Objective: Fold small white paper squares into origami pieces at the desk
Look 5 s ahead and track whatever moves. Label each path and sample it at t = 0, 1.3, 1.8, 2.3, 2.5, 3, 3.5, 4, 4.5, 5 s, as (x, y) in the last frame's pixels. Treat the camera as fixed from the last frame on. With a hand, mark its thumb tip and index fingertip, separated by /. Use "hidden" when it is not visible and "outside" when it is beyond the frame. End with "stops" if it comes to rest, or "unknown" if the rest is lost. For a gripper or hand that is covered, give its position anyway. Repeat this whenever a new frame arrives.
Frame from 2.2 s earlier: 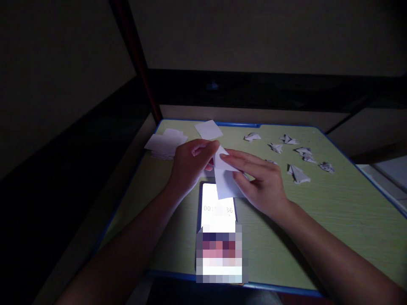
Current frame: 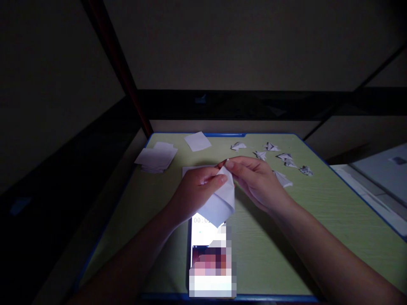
white paper square: (221, 196) (226, 199) (223, 196) (225, 197) (225, 197) (226, 197) (222, 194) (222, 186) (220, 184) (222, 188)
left hand: (227, 178)/(224, 190) (230, 177)/(226, 194) (227, 176)/(227, 191) (228, 180)/(230, 189) (228, 180)/(230, 189) (229, 180)/(226, 195) (225, 175)/(226, 189) (222, 178)/(226, 167) (220, 175)/(223, 161) (223, 178)/(227, 165)
right hand: (225, 165)/(221, 166) (234, 163)/(231, 164) (227, 164)/(227, 163) (229, 162)/(228, 160) (231, 162)/(228, 160) (233, 162)/(233, 164) (226, 164)/(228, 172) (232, 158)/(231, 166) (227, 162)/(227, 172) (230, 159)/(235, 173)

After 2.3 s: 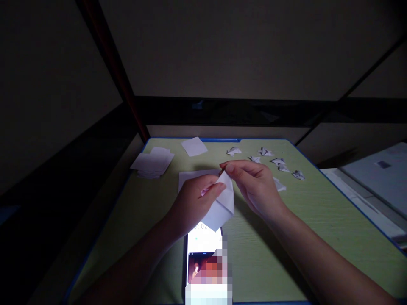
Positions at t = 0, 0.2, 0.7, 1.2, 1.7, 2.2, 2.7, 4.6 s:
white paper square: (221, 202) (222, 203) (222, 202) (219, 200) (219, 192) (217, 189) (219, 193) (219, 203)
left hand: (225, 185)/(226, 194) (224, 186)/(226, 195) (226, 186)/(223, 200) (221, 181)/(222, 194) (219, 184)/(222, 172) (216, 181)/(219, 167) (219, 184)/(223, 171) (223, 187)/(227, 172)
right hand: (225, 169)/(224, 166) (227, 168)/(224, 166) (229, 168)/(228, 170) (223, 170)/(224, 178) (227, 164)/(227, 172) (223, 168)/(223, 178) (226, 165)/(231, 179) (237, 160)/(233, 163)

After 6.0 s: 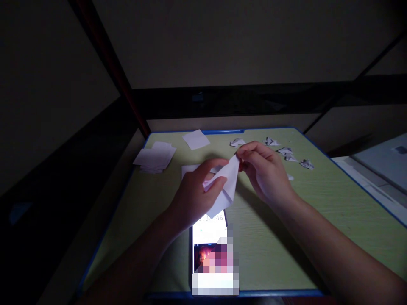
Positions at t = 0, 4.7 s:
white paper square: (224, 186) (219, 177)
right hand: (238, 155)/(241, 156) (228, 157)/(232, 165)

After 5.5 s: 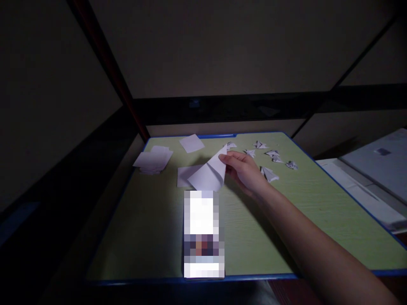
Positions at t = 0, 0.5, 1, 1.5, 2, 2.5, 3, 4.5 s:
white paper square: (211, 172) (213, 177) (208, 179) (212, 179) (209, 176) (210, 177) (212, 177) (215, 183)
right hand: (219, 155)/(223, 164) (215, 160)/(218, 169) (211, 163)/(213, 172) (214, 164)/(216, 171) (212, 164)/(214, 171) (213, 164)/(215, 170) (215, 161)/(218, 170) (218, 160)/(223, 168)

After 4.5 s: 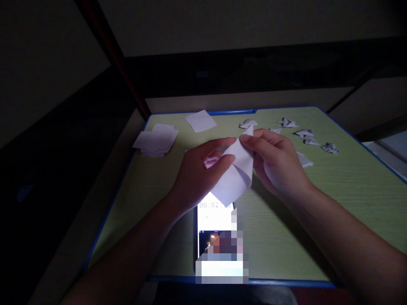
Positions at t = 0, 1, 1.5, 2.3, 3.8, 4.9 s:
left hand: (233, 158)/(238, 143) (239, 162)/(242, 146) (231, 155)/(232, 141) (237, 163)/(238, 146) (236, 164)/(241, 151) (233, 160)/(232, 155)
right hand: (240, 138)/(247, 149) (254, 128)/(247, 131) (249, 129)/(245, 129) (251, 134)/(255, 141) (248, 129)/(243, 144) (244, 139)/(250, 143)

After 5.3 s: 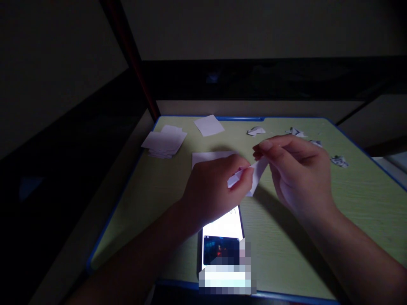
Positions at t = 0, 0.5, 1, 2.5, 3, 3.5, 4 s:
white paper square: (254, 176) (255, 164) (249, 163) (232, 172) (230, 182) (232, 183) (237, 181)
left hand: (247, 171)/(245, 175) (243, 169)/(241, 173) (242, 163)/(243, 167) (231, 154)/(225, 161) (228, 150)/(225, 157) (227, 144)/(227, 152) (229, 146)/(227, 157)
right hand: (259, 146)/(258, 151) (269, 144)/(255, 145) unknown

